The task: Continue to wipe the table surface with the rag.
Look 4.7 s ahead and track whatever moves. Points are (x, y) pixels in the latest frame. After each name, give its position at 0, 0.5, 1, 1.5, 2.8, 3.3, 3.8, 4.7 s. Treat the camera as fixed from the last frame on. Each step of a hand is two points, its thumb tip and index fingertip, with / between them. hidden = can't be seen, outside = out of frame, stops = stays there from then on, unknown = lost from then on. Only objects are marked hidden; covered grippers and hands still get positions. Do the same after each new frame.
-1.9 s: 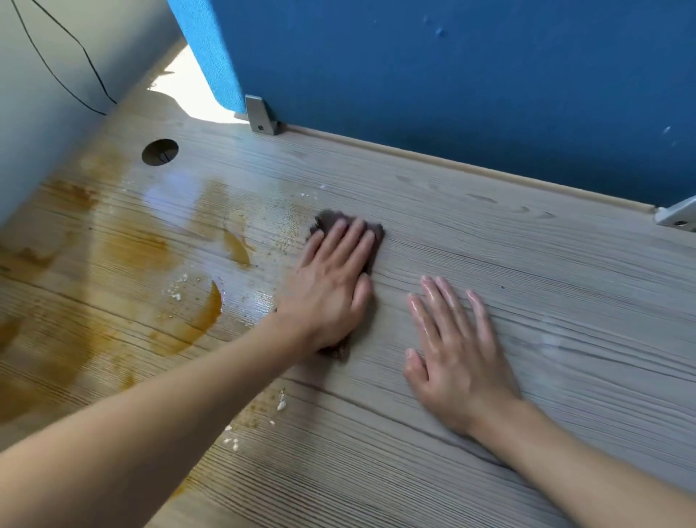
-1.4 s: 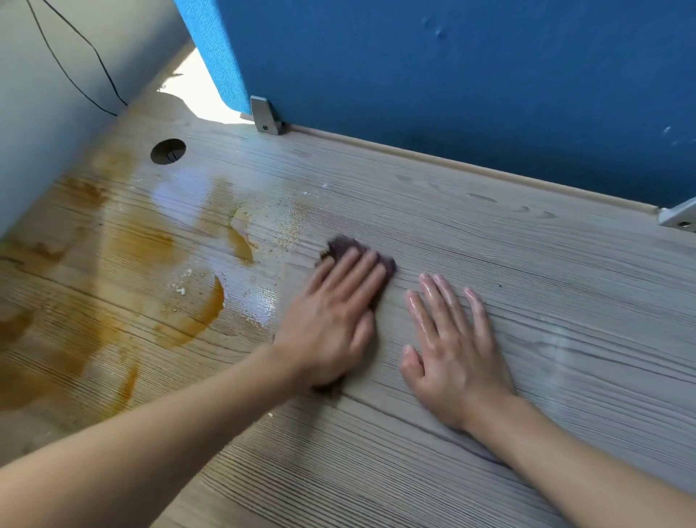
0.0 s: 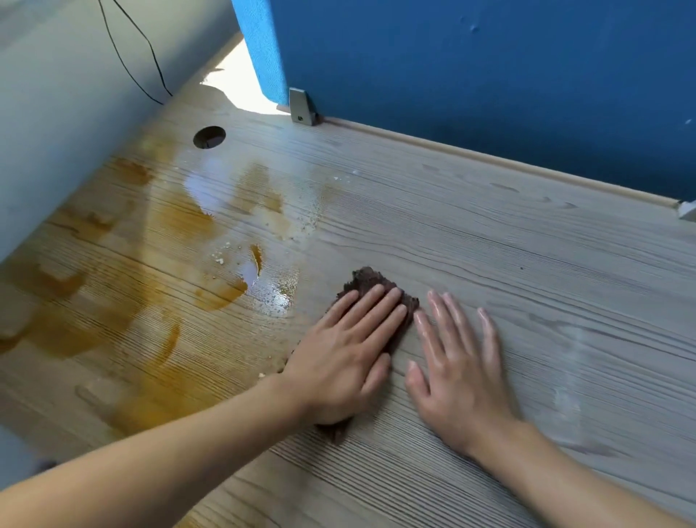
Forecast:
brown rag: (355, 351) (341, 375) (334, 397) (326, 402) (286, 477) (275, 478) (260, 478) (230, 470)
left hand: (386, 352)/(398, 300) (371, 383)/(394, 332) (362, 404)/(389, 354) (355, 401)/(376, 347) (319, 488)/(346, 423) (306, 481)/(331, 416) (291, 473)/(314, 405) (263, 459)/(278, 392)
right hand: (412, 365)/(423, 315) (412, 365)/(423, 314) (412, 363)/(424, 310) (412, 358)/(424, 311) (369, 428)/(383, 365) (369, 425)/(383, 362) (368, 424)/(382, 359) (324, 424)/(344, 364)

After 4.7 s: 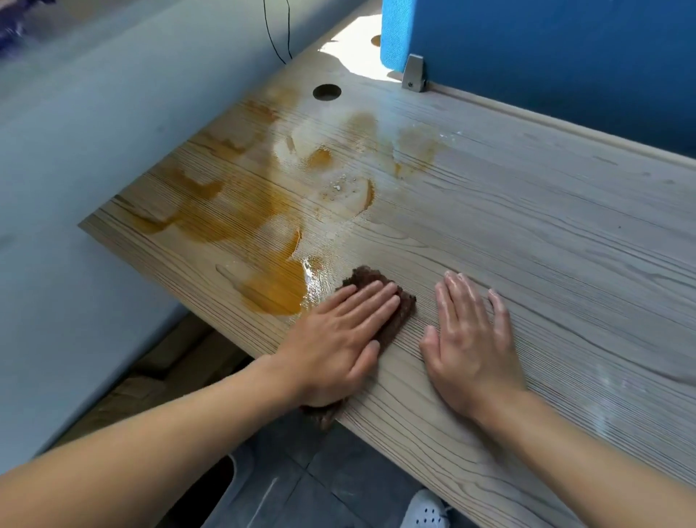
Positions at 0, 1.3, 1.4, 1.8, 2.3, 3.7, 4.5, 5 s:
brown rag: (348, 344) (359, 345) (356, 313) (362, 338) (364, 320) (382, 266) (406, 231) (418, 224)
left hand: (380, 338)/(394, 290) (389, 348)/(407, 301) (387, 305)/(401, 262) (391, 336)/(411, 291) (391, 323)/(415, 279) (403, 272)/(432, 241) (429, 235)/(447, 202) (441, 228)/(459, 197)
right hand: (430, 324)/(445, 284) (430, 331)/(443, 289) (429, 329)/(443, 287) (430, 333)/(441, 295) (442, 281)/(455, 253) (443, 284)/(454, 253) (479, 230)/(492, 211) (479, 229)/(489, 210)

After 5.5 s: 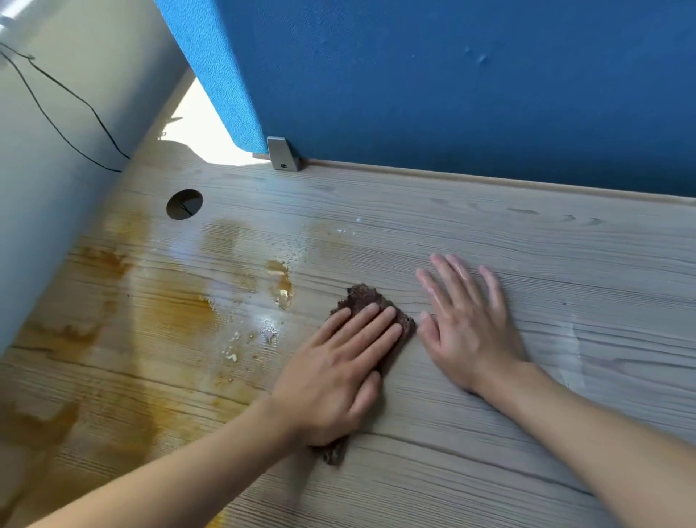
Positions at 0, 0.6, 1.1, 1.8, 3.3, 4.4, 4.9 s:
brown rag: (348, 370) (348, 308) (352, 290) (351, 262) (342, 275) (315, 298) (308, 325)
left hand: (375, 374)/(395, 322) (372, 300)/(386, 257) (373, 283)/(384, 241) (378, 250)/(375, 209) (367, 271)/(371, 226) (335, 295)/(352, 252) (333, 332)/(353, 285)
right hand: (425, 317)/(425, 277) (425, 316)/(425, 275) (418, 287)/(418, 253) (418, 288)/(419, 254) (416, 287)/(418, 253) (371, 317)/(377, 279) (369, 317)/(379, 280)

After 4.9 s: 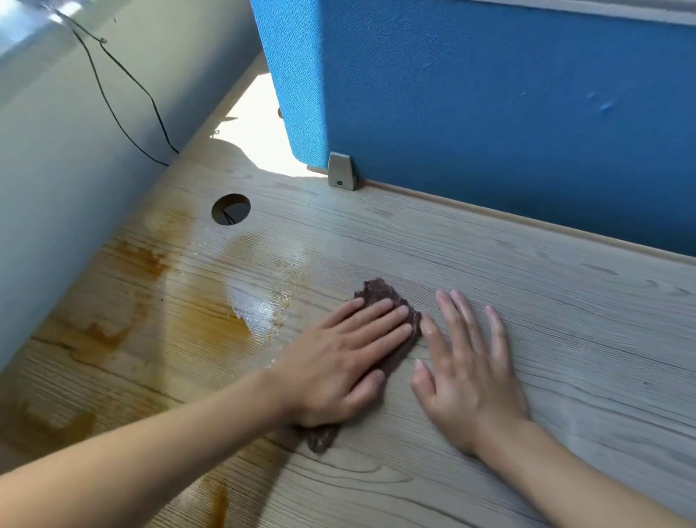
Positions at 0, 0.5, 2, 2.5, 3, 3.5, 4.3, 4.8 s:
brown rag: (352, 364) (343, 370) (319, 317) (330, 397) (328, 501) outside (295, 385) (283, 452)
left hand: (380, 375)/(407, 325) (376, 373)/(391, 318) (343, 309)/(346, 263) (356, 399)/(379, 347) (355, 513)/(389, 450) outside/(375, 470) (318, 377)/(322, 321) (310, 443)/(320, 373)
right hand: (419, 364)/(429, 321) (419, 364)/(426, 318) (418, 415)/(421, 357) (418, 416)/(420, 356) (416, 419)/(424, 365) (404, 466)/(410, 398) (400, 462)/(409, 397) outside/(380, 459)

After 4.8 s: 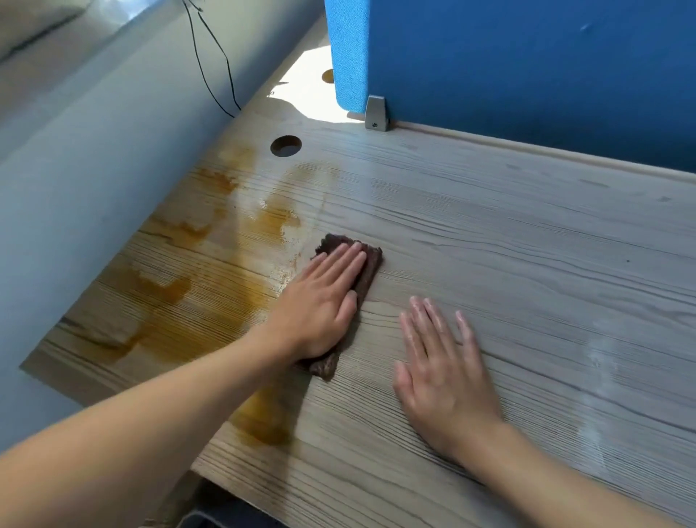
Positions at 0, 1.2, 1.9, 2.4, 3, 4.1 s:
brown rag: (333, 305) (318, 295) (311, 296) (302, 310) (286, 344) (270, 435)
left hand: (355, 294)/(361, 252) (340, 284)/(347, 244) (336, 284)/(338, 243) (320, 297)/(325, 256) (310, 333)/(311, 285) (311, 383)/(312, 358)
right hand: (398, 360)/(408, 313) (397, 361)/(408, 313) (399, 360)/(408, 313) (399, 356)/(408, 307) (360, 398)/(374, 343) (360, 400)/(373, 344)

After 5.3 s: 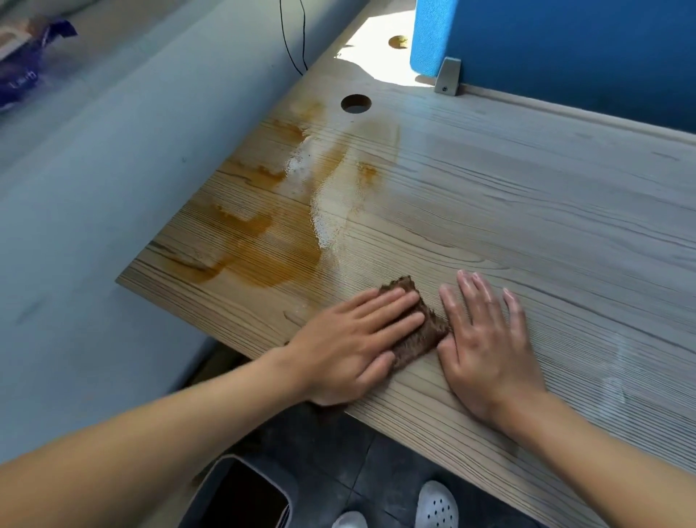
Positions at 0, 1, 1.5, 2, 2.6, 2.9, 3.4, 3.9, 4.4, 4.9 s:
brown rag: (368, 346) (340, 289) (347, 283) (357, 269) (357, 216) (370, 280) (372, 263) (370, 250) (368, 225) (380, 222)
left hand: (392, 349)/(412, 306) (365, 279)/(379, 240) (372, 274)/(386, 238) (384, 264)/(396, 229) (379, 203)/(376, 173) (393, 284)/(410, 245) (394, 267)/(412, 231) (390, 259)/(411, 222) (391, 232)/(411, 199) (404, 229)/(425, 196)
right hand: (444, 333)/(447, 289) (427, 270)/(432, 238) (430, 273)/(433, 242) (448, 232)/(445, 216) (451, 231)/(453, 208) (450, 233)/(453, 208) (451, 229)/(452, 215) (451, 202)/(458, 183) stops

